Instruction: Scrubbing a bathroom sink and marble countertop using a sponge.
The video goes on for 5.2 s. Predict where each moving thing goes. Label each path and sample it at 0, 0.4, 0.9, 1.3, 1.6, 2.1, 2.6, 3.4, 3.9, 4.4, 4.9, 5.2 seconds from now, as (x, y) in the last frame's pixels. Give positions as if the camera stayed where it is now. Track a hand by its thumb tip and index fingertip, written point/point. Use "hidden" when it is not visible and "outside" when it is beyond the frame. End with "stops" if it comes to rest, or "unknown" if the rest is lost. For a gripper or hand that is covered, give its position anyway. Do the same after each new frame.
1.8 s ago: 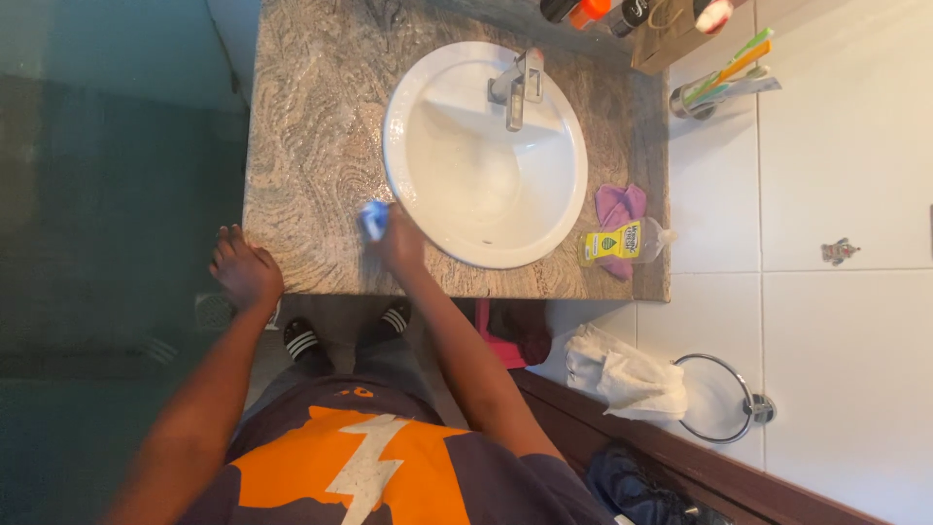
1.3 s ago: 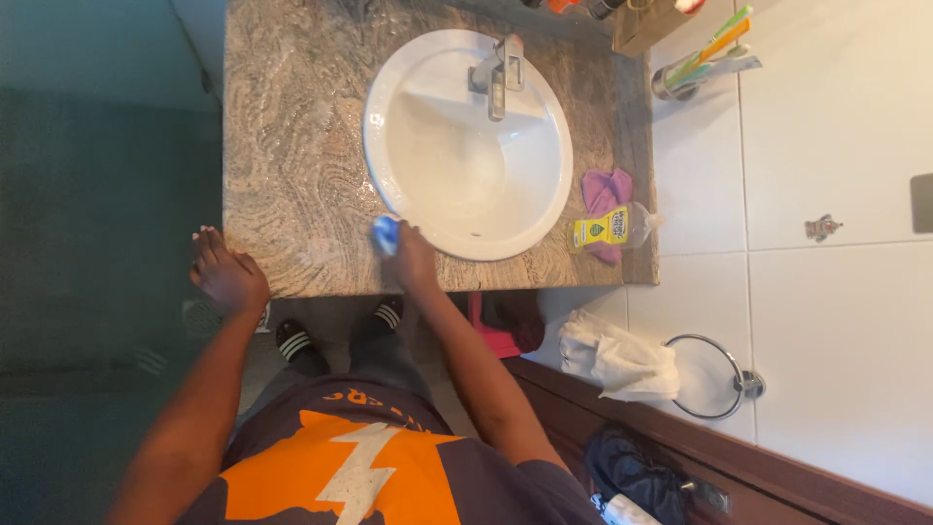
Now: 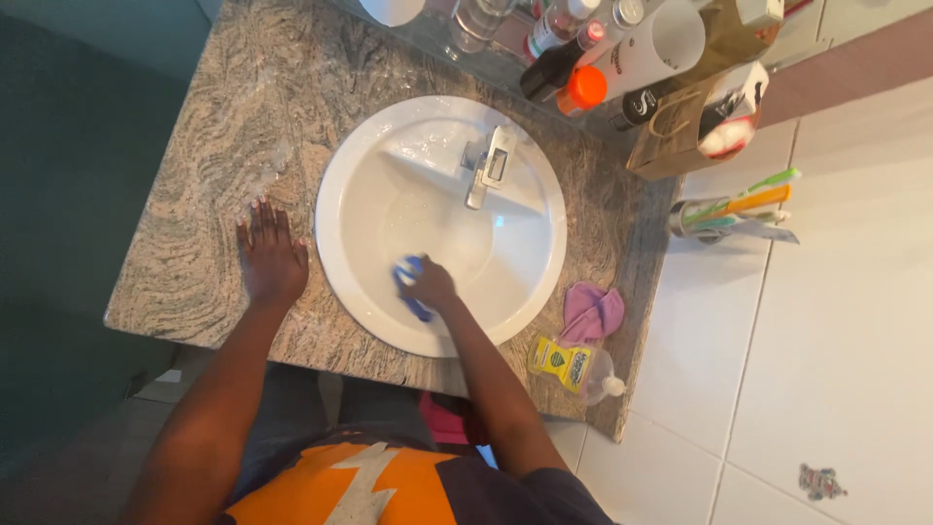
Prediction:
blue and white scrub brush: (411, 284) (470, 236) (428, 265) (457, 223) (443, 225) (426, 237) (434, 239) (499, 223) (412, 200) (410, 198) (404, 197) (412, 210)
left hand: (301, 238)/(278, 207) (304, 235)/(283, 204) (314, 230)/(296, 200) (359, 218)/(342, 175) (360, 217)/(342, 174) (359, 218)/(342, 177) (358, 219)/(343, 178) (355, 219)/(340, 177) (355, 213)/(340, 175) stops
right hand: (398, 292)/(415, 255) (463, 245)/(484, 227) (415, 267)/(447, 242) (454, 228)/(468, 214) (420, 224)/(450, 212) (415, 233)/(445, 224) (426, 248)/(450, 227) (487, 234)/(509, 221) (401, 198)/(413, 196) (391, 194)/(420, 195) (386, 196)/(420, 195) (397, 211)/(424, 207)

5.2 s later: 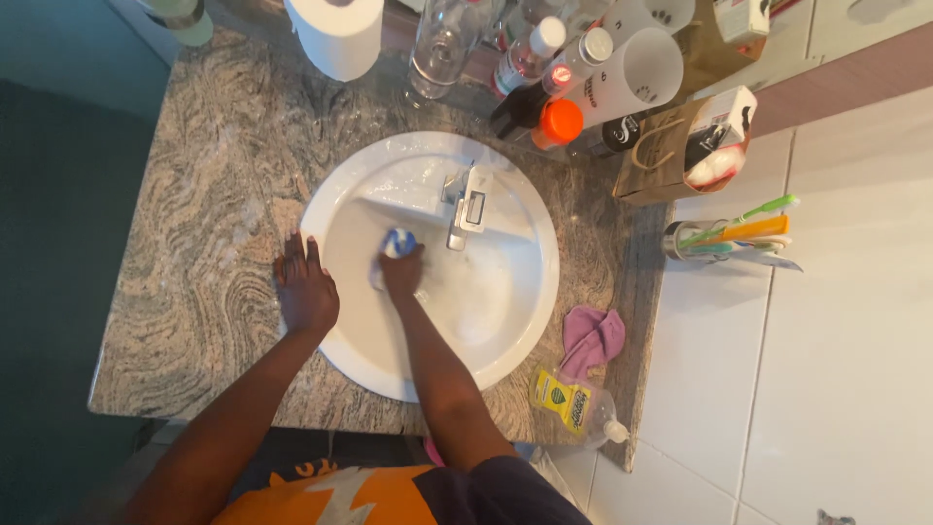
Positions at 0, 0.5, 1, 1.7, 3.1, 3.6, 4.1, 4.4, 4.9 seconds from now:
blue and white scrub brush: (395, 248) (484, 250) (428, 228) (478, 242) (507, 193) (497, 189) (494, 188) (521, 219) (517, 203)
right hand: (380, 251)/(408, 243) (470, 241)/(496, 253) (445, 222)/(446, 222) (486, 235)/(505, 244) (505, 184)/(524, 178) (505, 177)/(513, 173) (501, 180)/(511, 169) (517, 212)/(542, 200) (514, 197)/(534, 196)

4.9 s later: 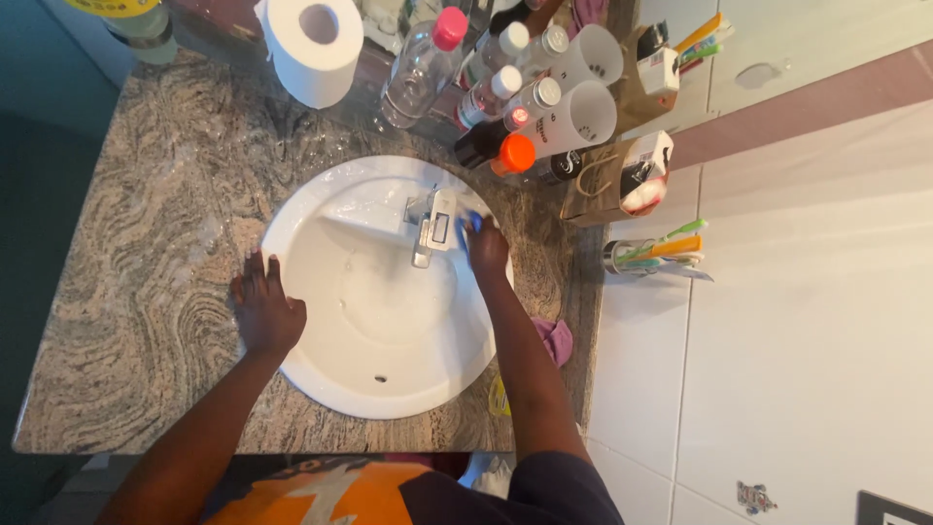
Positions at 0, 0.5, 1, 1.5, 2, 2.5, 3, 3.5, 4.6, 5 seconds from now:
blue and white scrub brush: (469, 229) (465, 237) (469, 237) (490, 250) (478, 208) (501, 257) (451, 257) (322, 262) (373, 215) (381, 225)
right hand: (466, 223)/(485, 222) (463, 229)/(480, 234) (469, 225)/(484, 235) (493, 236)/(507, 247) (480, 194)/(490, 202) (507, 242)/(519, 253) (451, 242)/(468, 251) (329, 259)/(358, 240) (372, 216)/(380, 200) (374, 229)/(384, 210)

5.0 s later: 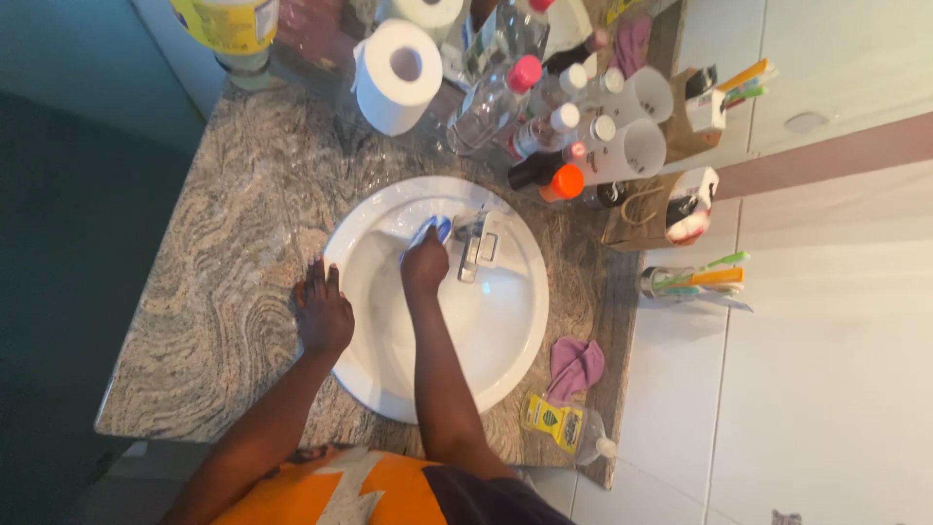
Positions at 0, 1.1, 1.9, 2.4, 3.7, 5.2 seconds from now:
blue and white scrub brush: (432, 233) (433, 204) (431, 227) (432, 229) (441, 229) (382, 225)
right hand: (426, 237)/(435, 219) (419, 218)/(453, 180) (417, 249)/(441, 210) (432, 231)/(436, 212) (428, 246)/(450, 209) (373, 243)/(397, 201)

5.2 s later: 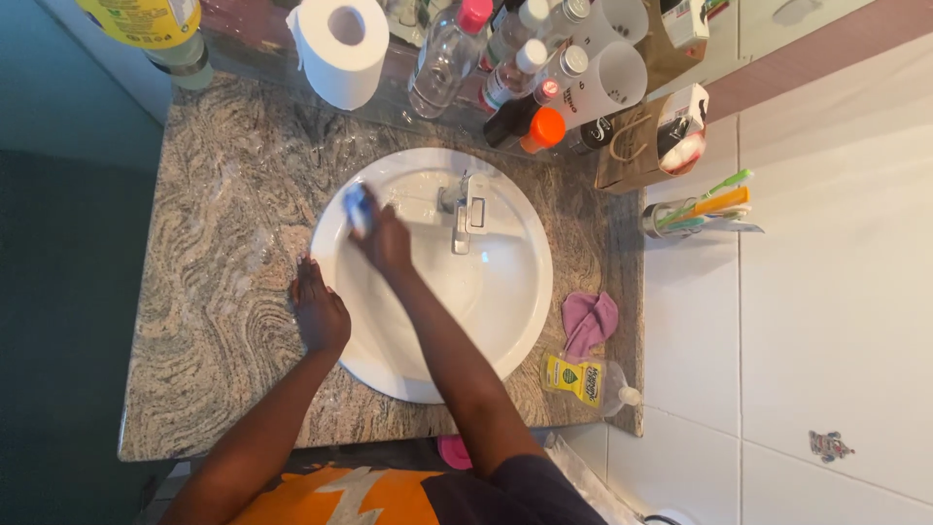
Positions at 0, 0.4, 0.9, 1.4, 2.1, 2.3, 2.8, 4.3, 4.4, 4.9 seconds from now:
blue and white scrub brush: (357, 210) (352, 188) (356, 297) (453, 330) (479, 277) (441, 279) hidden (494, 321) stops
left hand: (330, 290)/(312, 261) (329, 294)/(316, 265) (327, 298)/(315, 270) (347, 325)/(321, 285) (379, 352)/(364, 322) (381, 351)/(369, 325) (392, 351)/(390, 337) (471, 181)/(475, 181) stops
right hand: (352, 231)/(367, 183) (345, 218)/(353, 161) (351, 292)/(383, 261) (446, 335)/(450, 328) (475, 291)/(492, 263) (433, 292)/(438, 279) (427, 289)/(439, 276) (492, 336)/(496, 330) stops

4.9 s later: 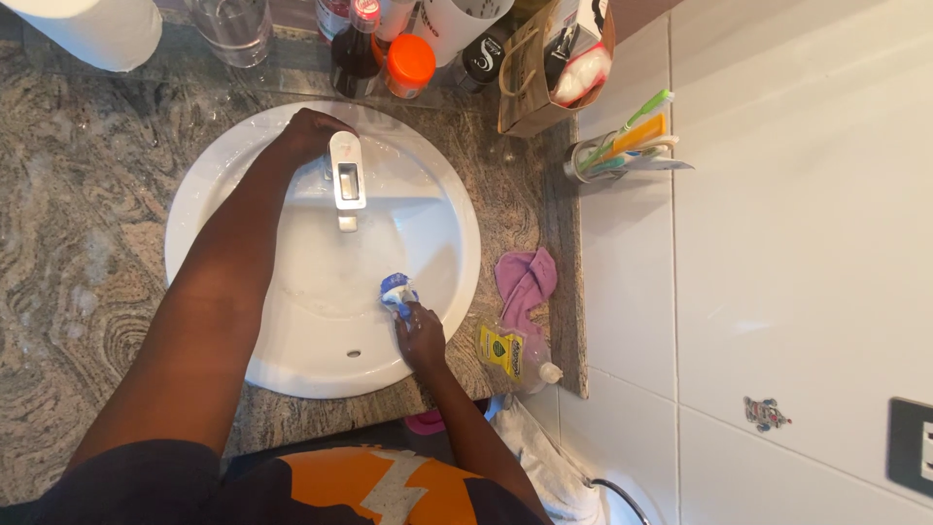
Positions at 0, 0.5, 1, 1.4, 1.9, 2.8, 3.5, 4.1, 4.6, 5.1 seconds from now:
blue and white scrub brush: (397, 296) (399, 298) (398, 302) (412, 289) (333, 331) (372, 349) (357, 364) (220, 391) (158, 392) (145, 384)
left hand: (348, 140)/(354, 135) (260, 235)/(267, 227) (259, 334)/(263, 319) (237, 336)/(214, 313) (236, 341)/(222, 315) (238, 341)/(222, 317) (231, 344)/(217, 318) (201, 346)/(199, 319) (63, 396)/(60, 358) (51, 401)/(50, 362)
right hand: (397, 313)/(407, 304) (397, 320)/(407, 305) (401, 313)/(417, 296) (405, 274)/(417, 256) (319, 314)/(316, 294) (357, 366)/(364, 335) (333, 381)/(348, 347) (209, 404)/(233, 368) (156, 411)/(164, 372) (141, 404)/(155, 366)

